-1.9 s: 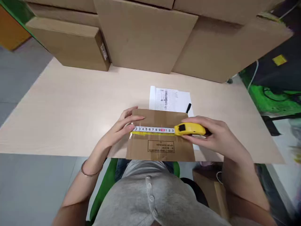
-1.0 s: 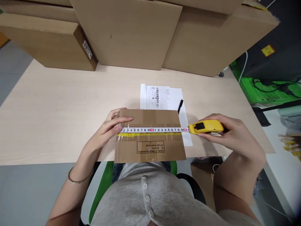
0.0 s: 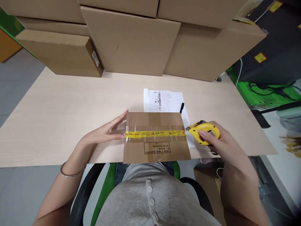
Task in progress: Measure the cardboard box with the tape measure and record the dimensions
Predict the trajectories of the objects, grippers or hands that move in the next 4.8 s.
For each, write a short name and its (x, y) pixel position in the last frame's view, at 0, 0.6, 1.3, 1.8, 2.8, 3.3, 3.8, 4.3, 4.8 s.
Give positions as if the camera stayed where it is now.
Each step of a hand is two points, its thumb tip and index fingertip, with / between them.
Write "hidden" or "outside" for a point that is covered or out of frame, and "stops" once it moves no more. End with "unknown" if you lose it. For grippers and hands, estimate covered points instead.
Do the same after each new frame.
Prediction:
small taped SF Express cardboard box: (157, 137) (156, 127) (150, 135) (149, 134) (151, 134) (153, 134) (161, 128) (141, 118) (143, 128)
yellow tape measure: (205, 132) (170, 90) (134, 112) (179, 109) (157, 110) (154, 99) (199, 107) (188, 145) (120, 115)
left hand: (123, 137)/(127, 111) (152, 161)/(143, 136) (118, 105)/(135, 102) (131, 114)/(139, 107) (130, 112)/(134, 97) (124, 171)/(122, 136) (121, 139)/(126, 129) (91, 119)/(103, 101) (86, 114)/(110, 110)
right hand: (198, 131)/(201, 131) (162, 90)/(165, 90) (129, 118)/(124, 108) (173, 116)/(171, 105) (152, 117)/(155, 111) (148, 100)/(156, 99) (191, 106)/(195, 107) (183, 148)/(182, 141) (114, 127)/(111, 110)

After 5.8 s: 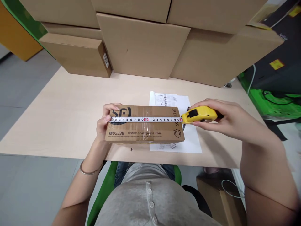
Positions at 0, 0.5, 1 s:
yellow tape measure: (200, 114) (202, 116) (108, 117)
left hand: (108, 116)/(116, 112) (108, 115)/(117, 111) (82, 117)/(115, 108)
right hand: (193, 125)/(191, 114) (191, 126)/(188, 114) (103, 123)/(107, 114)

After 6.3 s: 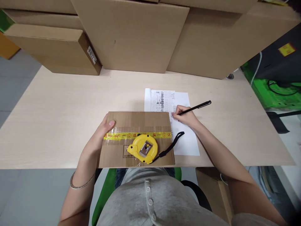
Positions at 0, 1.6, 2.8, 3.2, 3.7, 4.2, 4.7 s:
yellow tape measure: (143, 148) (143, 148) (115, 132) (148, 131) (169, 126) (188, 126) (183, 127)
black pen: (194, 108) (174, 112) (172, 110) stops
left hand: (115, 119)/(120, 114) (115, 122)/(108, 105) unknown
right hand: (169, 114)/(179, 115) (175, 112)/(183, 118) (112, 140)/(100, 131) (145, 138)/(138, 126) (166, 135)/(161, 121) (186, 133)/(181, 121) (176, 137)/(176, 127)

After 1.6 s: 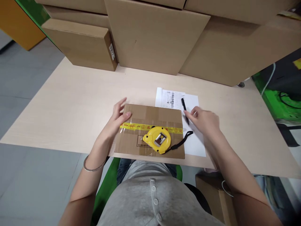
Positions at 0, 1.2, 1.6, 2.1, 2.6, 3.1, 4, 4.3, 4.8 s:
small taped SF Express cardboard box: (150, 131) hidden (153, 131) (153, 131) (152, 131) (153, 132) (153, 132) (157, 117) (154, 125)
yellow tape measure: (158, 139) (133, 120) (163, 124) (183, 121) (200, 124) (197, 123) (197, 123) (229, 160) (213, 130)
right hand: (186, 112)/(193, 118) (130, 127)/(121, 117) (160, 130)/(155, 117) (180, 128)/(176, 115) (198, 130)/(194, 117) (191, 131)/(190, 122) (196, 121)/(192, 121) (214, 160)/(214, 142) (193, 141)/(195, 117)

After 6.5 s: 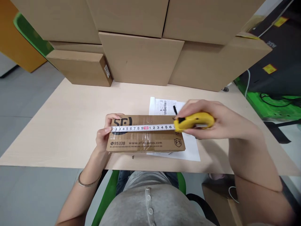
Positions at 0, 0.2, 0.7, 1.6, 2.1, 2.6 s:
small taped SF Express cardboard box: (146, 134) (146, 135) (149, 138) (144, 142) (147, 139) (147, 139)
yellow tape measure: (195, 122) (140, 121) (163, 106) (139, 107) (165, 107) (174, 108)
left hand: (109, 128)/(117, 121) (106, 126)/(117, 121) (122, 165)/(118, 125) (114, 123)/(124, 111) (131, 112)/(140, 108) (132, 113)/(140, 109)
right hand: (184, 134)/(176, 120) (140, 130)/(127, 122) (151, 120)/(146, 97) (133, 118)/(124, 104) (158, 117)/(151, 106) (168, 117)/(163, 106)

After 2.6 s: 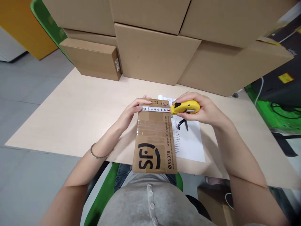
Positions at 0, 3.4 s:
yellow tape measure: (186, 107) (163, 144)
left hand: (142, 108)/(150, 104) (134, 121)/(133, 113)
right hand: (179, 116)/(175, 103) (182, 127)/(188, 130)

